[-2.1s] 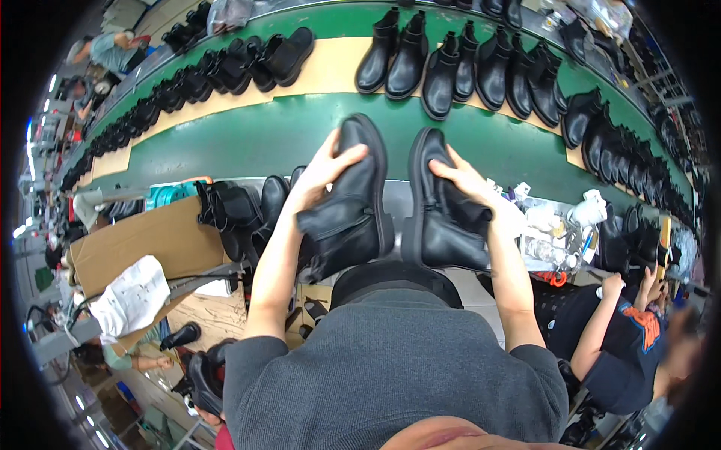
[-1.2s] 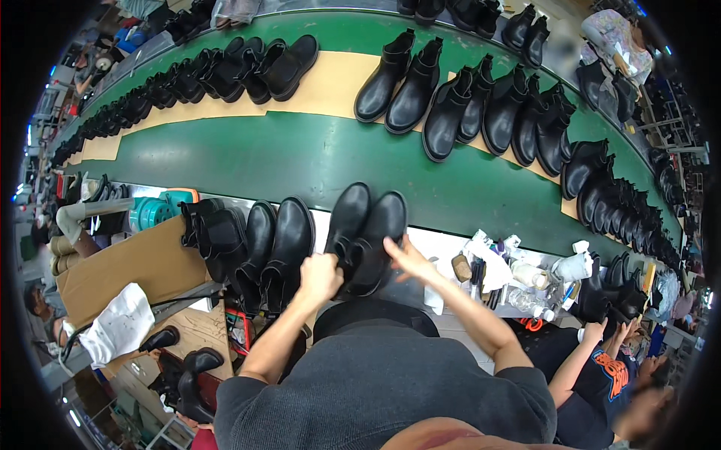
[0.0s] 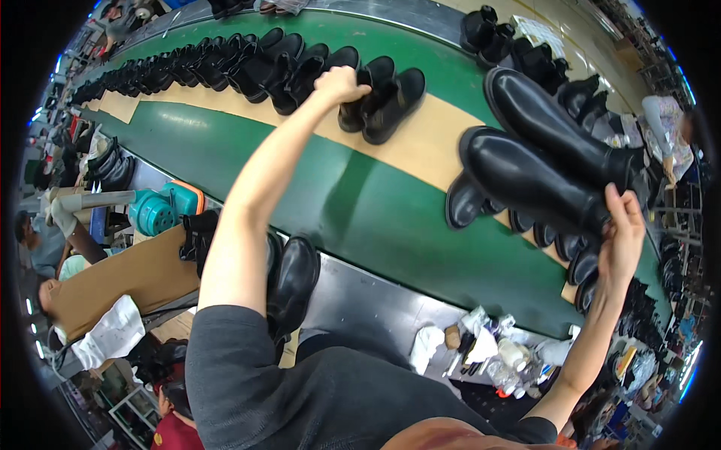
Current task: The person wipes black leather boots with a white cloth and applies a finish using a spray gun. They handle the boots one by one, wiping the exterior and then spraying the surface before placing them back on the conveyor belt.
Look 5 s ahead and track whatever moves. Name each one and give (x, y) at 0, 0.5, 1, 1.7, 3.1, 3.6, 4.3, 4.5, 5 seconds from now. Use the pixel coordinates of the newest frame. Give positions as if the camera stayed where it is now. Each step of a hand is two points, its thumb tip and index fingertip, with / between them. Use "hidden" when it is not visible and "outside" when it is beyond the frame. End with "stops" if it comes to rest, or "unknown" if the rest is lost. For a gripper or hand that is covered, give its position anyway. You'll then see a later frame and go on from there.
black leather boot: (530, 182) (360, 300) (372, 295) (361, 267) (348, 291) (369, 297) (391, 219) (389, 219) (388, 228)
black leather boot: (558, 126) (398, 303) (405, 305) (388, 314) (434, 320) (421, 317) (436, 279) (436, 285) (446, 290)
left hand: (367, 93)/(347, 82) (339, 284)/(346, 281) (318, 270)/(347, 282) (342, 278)/(377, 290) (335, 288)/(362, 301) (330, 299)/(354, 288) (338, 265)/(378, 257) (339, 265)/(374, 256) (343, 278)/(373, 259)
right hand: (610, 184)/(619, 205) (377, 338)/(375, 334) (425, 307)/(408, 296) (456, 317)/(434, 302) (436, 323)/(422, 306) (434, 337)/(449, 296) (464, 299)/(440, 278) (466, 301)/(439, 282) (468, 306)/(449, 290)

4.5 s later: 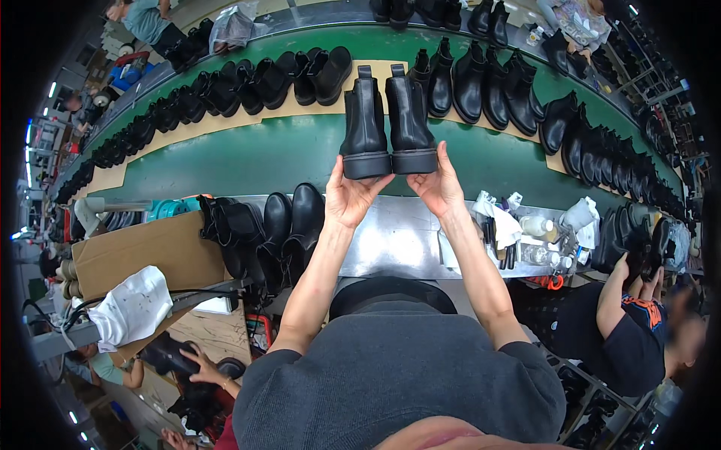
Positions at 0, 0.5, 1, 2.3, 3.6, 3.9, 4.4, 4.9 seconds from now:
black leather boot: (364, 126) (365, 129) (352, 135) (354, 179) (376, 172) (382, 169) (381, 164) (378, 154)
black leather boot: (410, 124) (424, 124) (422, 140) (449, 251) stops
white cloth: (504, 224) (504, 224) (504, 224) (496, 234) (533, 253) (542, 240) (549, 233) (436, 219)
left hand: (338, 155)/(363, 149) (343, 154)/(363, 151) (330, 167)/(367, 160) (326, 195)/(359, 195) (342, 185)/(370, 191) (348, 181)/(376, 190) (347, 180)/(371, 186) (363, 188)/(330, 177)
right hand: (446, 141)/(422, 149) (451, 146)/(435, 154) (467, 165)/(433, 160) (497, 222)/(501, 227) (541, 246)/(540, 242) (544, 223)/(539, 221) (550, 226)/(550, 219) (417, 204)/(417, 176)

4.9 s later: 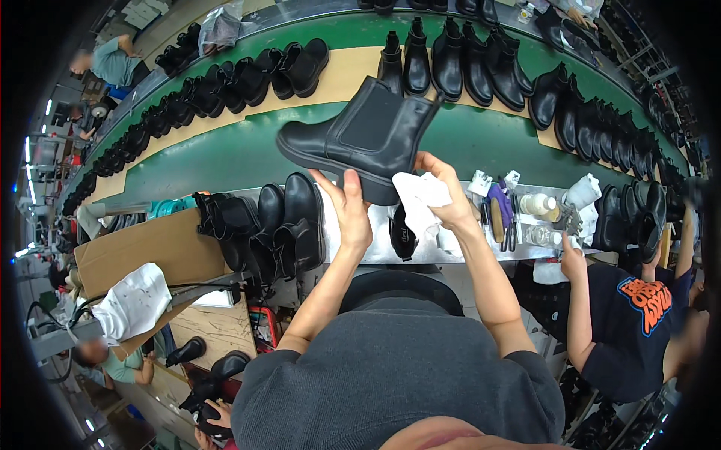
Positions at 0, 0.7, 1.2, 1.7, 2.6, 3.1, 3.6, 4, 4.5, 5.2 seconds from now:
black leather boot: (358, 137) (346, 136) (364, 134) (362, 138) (361, 154) (358, 205) stops
black leather boot: (402, 234) (402, 234) (402, 234) (402, 234) (402, 234) (412, 200) (422, 151) (438, 149) (425, 205) (414, 207)
white cloth: (420, 199) (403, 178) (411, 177) (417, 154) (415, 170) (496, 229) (501, 225) (448, 184) (472, 210) (472, 210)
left hand: (342, 172)/(314, 164) (391, 183)/(313, 169) (350, 162)/(323, 162) (340, 165)/(345, 150) (332, 179)/(367, 173) (405, 268)/(395, 225) (411, 120)/(404, 126) (443, 130)/(415, 115) (417, 254)/(412, 242) (353, 240)/(345, 196)
right hand: (400, 185)/(399, 156) (397, 170)/(414, 166) (399, 168)/(405, 143) (399, 147)/(399, 136) (403, 159)/(405, 151) (500, 219)/(494, 206) (493, 210)/(494, 186) (461, 171)/(459, 142) (481, 214)/(491, 197) (558, 226)/(558, 222)

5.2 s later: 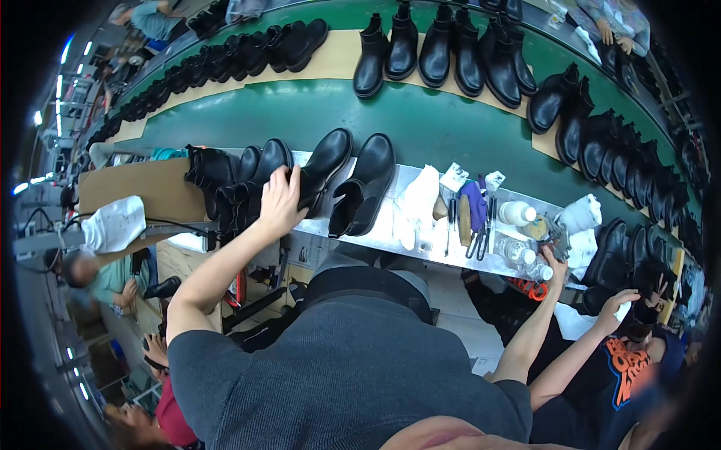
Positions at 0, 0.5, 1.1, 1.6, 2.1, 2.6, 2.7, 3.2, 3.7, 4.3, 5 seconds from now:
black leather boot: (320, 171) (317, 173) (352, 67) (372, 70) (362, 79) (355, 89) (358, 90) (353, 94) stops
spray gun with white cup: (570, 223) (602, 237) (529, 139) (469, 101) (460, 85) (458, 79) (464, 76) (461, 83) (452, 75) (444, 80) (444, 65)
left hand: (303, 208)/(297, 164) (296, 195)/(281, 184) (337, 82)/(336, 73) (353, 82)/(353, 75) (345, 82)/(349, 91) (330, 94)/(351, 94) (327, 93)/(352, 94) (326, 97)/(353, 98) (329, 101)/(351, 98) (326, 103)/(359, 105) (328, 105)/(358, 104)
right hand: (548, 247)/(549, 244) (575, 254)/(577, 251) (470, 203)/(475, 190) (429, 181)/(448, 158) (415, 159)/(438, 136) (414, 148)/(439, 128) (410, 147)/(436, 126) (411, 152)/(436, 128) (404, 145)/(430, 118) (401, 142)/(423, 121) (392, 135)/(416, 111)

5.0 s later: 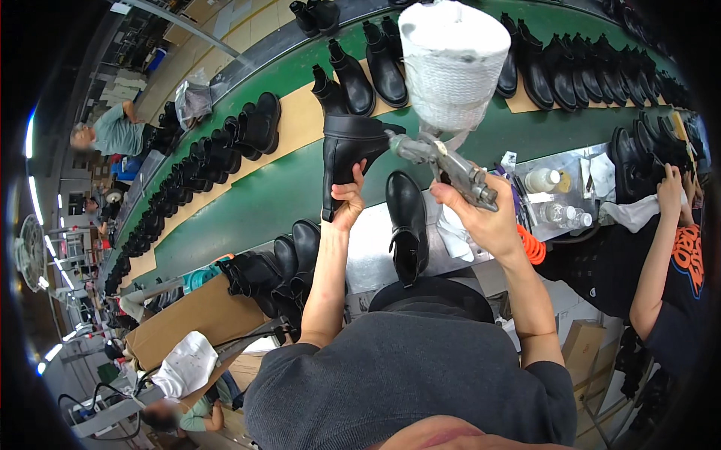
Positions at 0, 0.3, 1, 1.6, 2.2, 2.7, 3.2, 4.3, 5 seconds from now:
black leather boot: (354, 152) (355, 151) (352, 154) (351, 154) (341, 161) (319, 160) (340, 233) (336, 237) (336, 237)
black leather boot: (407, 226) (407, 226) (407, 226) (407, 226) (407, 226) (407, 226) (407, 226) (366, 153) (365, 149)
spray gun with white cup: (448, 105) (440, 107) (459, 109) (449, 104) (448, 119) (427, 120) (483, 155) (509, 214) (494, 180)
left hand: (337, 173)/(364, 159) (338, 171)/(366, 158) (338, 179)/(364, 156) (342, 179)/(365, 157) (334, 178)/(344, 168) (324, 179)/(320, 172) (333, 254)/(321, 250) (370, 178)/(375, 168) (353, 147)/(374, 149)
right hand: (434, 191)/(439, 156) (431, 191)/(438, 158) (436, 182)/(439, 170) (427, 177)/(428, 173) (433, 191)/(436, 181) (420, 194)/(421, 169) (452, 208)/(455, 200) (487, 248)/(487, 219) (465, 216)/(473, 181)

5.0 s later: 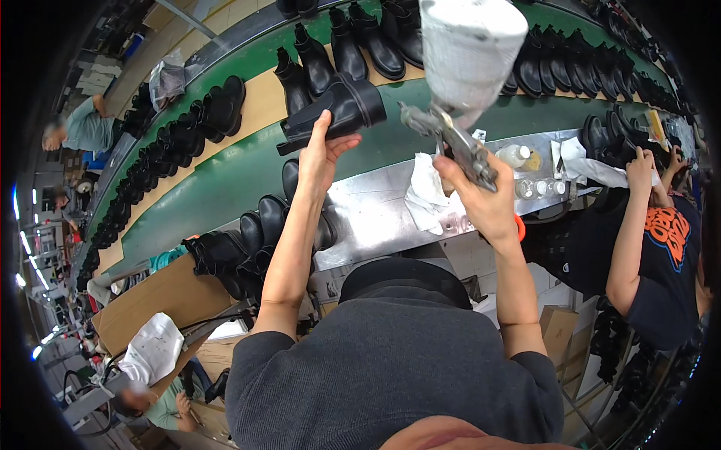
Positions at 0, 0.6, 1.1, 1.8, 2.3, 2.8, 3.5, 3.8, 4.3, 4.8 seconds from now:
black leather boot: (302, 202) (302, 202) (302, 202) (302, 202) (299, 197) (278, 232) (235, 164) (290, 164) (305, 213) (322, 232)
black leather boot: (336, 114) (351, 120) (355, 123) (351, 192) (340, 201) (298, 213) (220, 207) (258, 212) (354, 221) (372, 236)
spray gun with white cup: (464, 90) (444, 83) (442, 71) (593, 131) (557, 138) stops
purple cloth: (474, 166) (474, 166) (474, 166) (474, 166) (474, 166) (474, 166) (470, 164) (469, 163) (467, 162) (474, 138)
left hand: (324, 111)/(344, 117) (310, 92)/(349, 113) (306, 90)/(346, 113) (352, 229)/(341, 220) (328, 226)/(306, 225) (289, 221)/(285, 213) (228, 201)/(227, 194) (271, 221)/(272, 213) (332, 262)/(336, 255) (358, 258)/(362, 252)
right hand: (436, 168)/(443, 138) (425, 153)/(434, 121) (425, 141)/(431, 113) (572, 167)/(574, 165) (549, 160)/(549, 157) (628, 174)/(624, 165) (447, 150)/(450, 136) (419, 112)/(424, 99) (475, 166)/(481, 162) (475, 130)/(481, 127)

